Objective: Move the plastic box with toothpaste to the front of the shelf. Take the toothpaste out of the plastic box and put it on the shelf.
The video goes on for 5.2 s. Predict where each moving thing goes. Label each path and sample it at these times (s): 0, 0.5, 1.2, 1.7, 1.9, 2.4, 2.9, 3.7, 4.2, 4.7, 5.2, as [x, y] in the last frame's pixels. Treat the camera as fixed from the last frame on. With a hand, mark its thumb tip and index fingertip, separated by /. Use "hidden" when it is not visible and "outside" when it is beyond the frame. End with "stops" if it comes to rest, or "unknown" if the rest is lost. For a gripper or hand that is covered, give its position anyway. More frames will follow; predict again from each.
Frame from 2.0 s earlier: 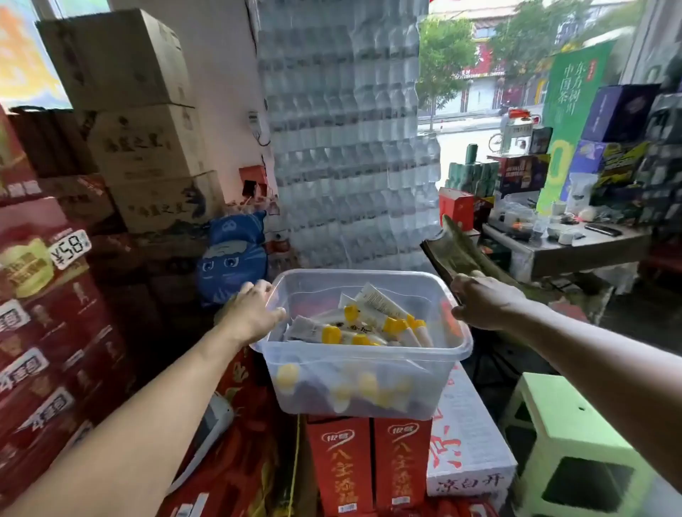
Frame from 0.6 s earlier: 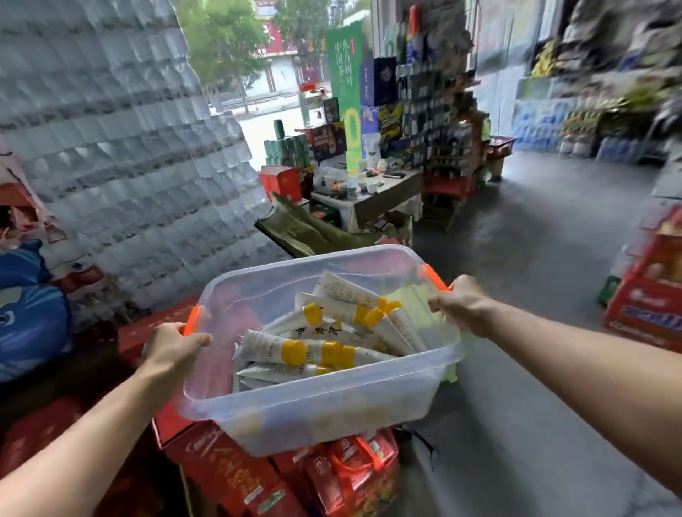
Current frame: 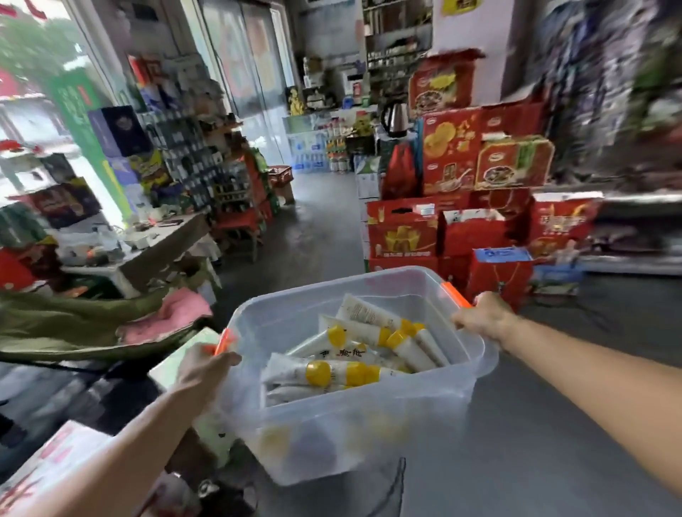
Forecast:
clear plastic box with orange latches: [354, 371] [563, 264] outside outside outside outside outside outside stops
left hand: [238, 360]/[231, 370] [464, 249]/[459, 251] [639, 180]/[637, 180] outside outside outside outside outside outside outside outside
right hand: [452, 322]/[467, 311] [670, 264]/outside outside outside outside outside outside outside outside outside outside

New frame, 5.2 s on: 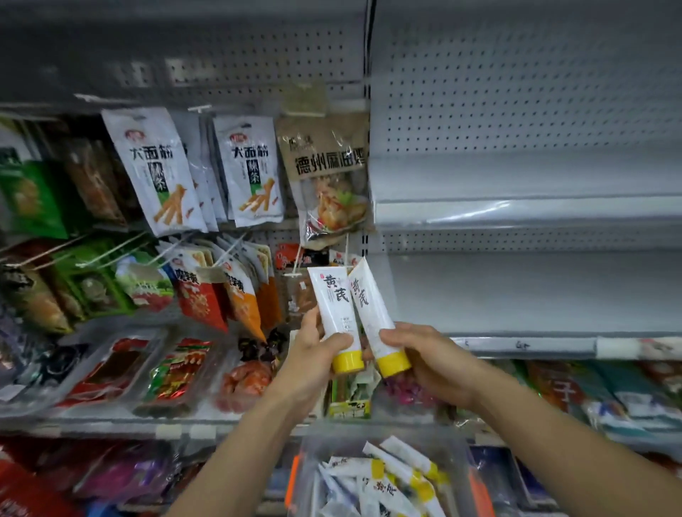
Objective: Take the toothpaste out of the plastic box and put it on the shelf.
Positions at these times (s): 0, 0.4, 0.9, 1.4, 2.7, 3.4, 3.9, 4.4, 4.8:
white toothpaste tube with yellow cap: [376, 318] [404, 207] [404, 140] [391, 137] [389, 130] stops
white toothpaste tube with yellow cap: [336, 318] [347, 196] [361, 155] [370, 136] [399, 143] stops
left hand: [352, 338]/[341, 305] [367, 213]/[349, 181] [376, 161]/[367, 145] [383, 143]/[377, 129] [359, 179]/[355, 166] [350, 295]/[350, 283] [354, 486]/[352, 479] outside [359, 476]/[347, 446]
right hand: [376, 338]/[363, 344] [398, 238]/[390, 217] [401, 161]/[400, 147] [392, 157]/[387, 146] [390, 184]/[395, 156] [388, 302]/[384, 284] [401, 489]/[396, 480] outside [413, 479]/[420, 465]

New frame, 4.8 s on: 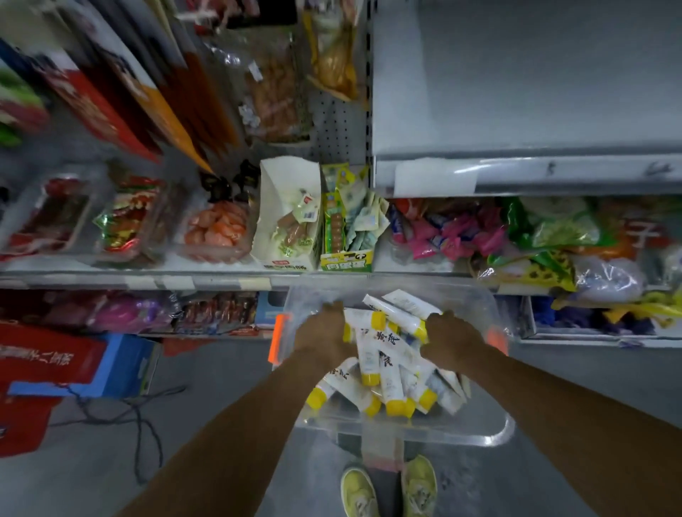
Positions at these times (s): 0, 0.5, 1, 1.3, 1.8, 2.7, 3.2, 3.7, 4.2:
white toothpaste tube with yellow cap: [403, 318] [381, 244] [359, 24] outside hidden outside outside stops
white toothpaste tube with yellow cap: hidden [332, 298] [246, 178] outside hidden hidden hidden hidden hidden
left hand: [353, 342]/[339, 307] [307, 286]/[302, 301] [195, 186]/[254, 214] outside unknown
right hand: [422, 344]/[431, 327] [397, 246]/[395, 263] [400, 15]/[364, 73] outside/[252, 4] unknown

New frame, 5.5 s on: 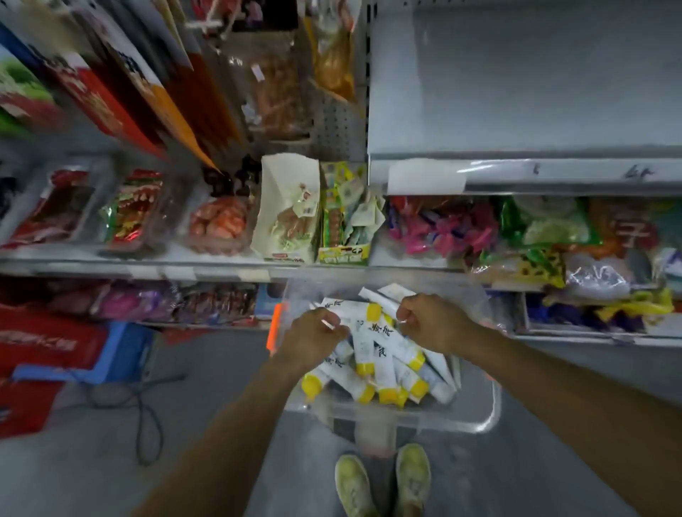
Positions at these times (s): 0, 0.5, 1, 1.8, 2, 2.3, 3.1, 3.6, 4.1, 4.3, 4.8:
white toothpaste tube with yellow cap: [394, 343] [384, 335] [387, 339] [408, 169] hidden hidden hidden hidden hidden hidden hidden
white toothpaste tube with yellow cap: [345, 377] [334, 364] [346, 356] [306, 193] outside hidden hidden hidden hidden hidden hidden
left hand: [348, 332]/[343, 331] [357, 369]/[353, 374] [360, 359]/[361, 361] [341, 185]/[328, 173] outside unknown
right hand: [401, 325]/[398, 322] [396, 356]/[400, 329] [375, 357]/[390, 349] [415, 190]/[389, 197] [499, 0]/outside unknown

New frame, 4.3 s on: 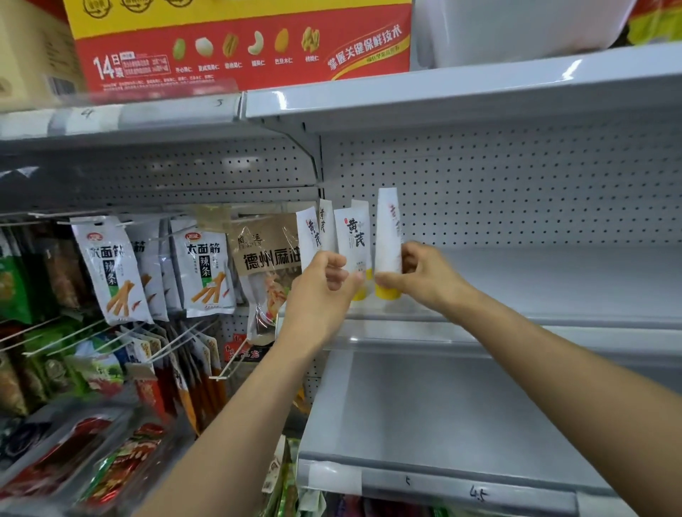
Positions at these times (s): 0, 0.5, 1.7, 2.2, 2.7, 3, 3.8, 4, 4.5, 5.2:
white toothpaste tube with yellow cap: hidden hidden outside outside outside outside outside [304, 466] [441, 281] [442, 237]
white toothpaste tube with yellow cap: hidden hidden outside outside outside outside outside [230, 468] [341, 325] [375, 273]
left hand: [362, 270]/[347, 260] [353, 294]/[346, 285] outside outside outside outside outside/[245, 504] [254, 448]/[251, 440] [365, 335]/[342, 306] [395, 284]/[371, 261]
right hand: [372, 281]/[382, 261] [385, 285]/[391, 266] outside outside outside outside outside [312, 499]/[322, 464] [417, 316]/[426, 297] [430, 265]/[440, 242]

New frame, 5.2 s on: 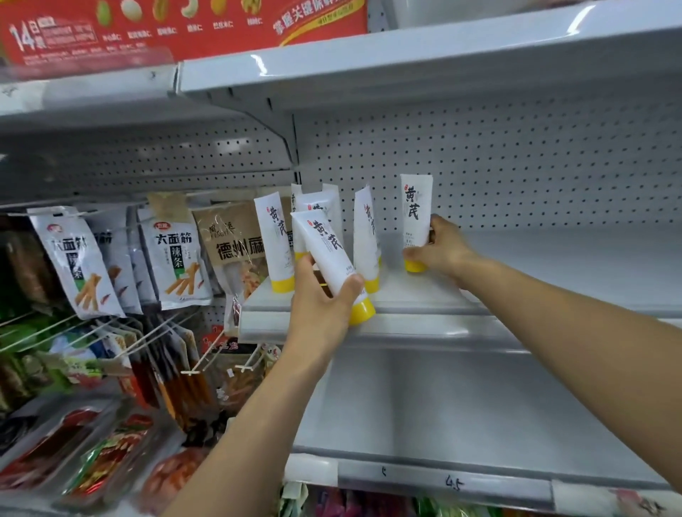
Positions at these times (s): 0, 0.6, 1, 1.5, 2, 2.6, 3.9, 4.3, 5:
white toothpaste tube with yellow cap: [416, 222] [410, 223] [401, 214] stops
white toothpaste tube with yellow cap: [332, 264] [337, 272] [329, 265] [410, 232] [408, 241] [398, 254] stops
white toothpaste tube with yellow cap: hidden hidden hidden hidden hidden hidden outside outside [321, 462]
white toothpaste tube with yellow cap: hidden hidden hidden hidden hidden hidden outside outside [267, 463]
left hand: [358, 274]/[333, 250] [362, 281]/[334, 253] [359, 282]/[329, 254] [364, 297]/[356, 278] [356, 301]/[354, 288] [306, 390]/[307, 376] outside outside [289, 486]/[284, 454]
right hand: [404, 252]/[416, 227] [405, 258]/[424, 237] [343, 319]/[344, 287] [396, 276]/[407, 247] [398, 280]/[407, 252] [384, 363]/[375, 332] outside outside [321, 508]/[326, 495]

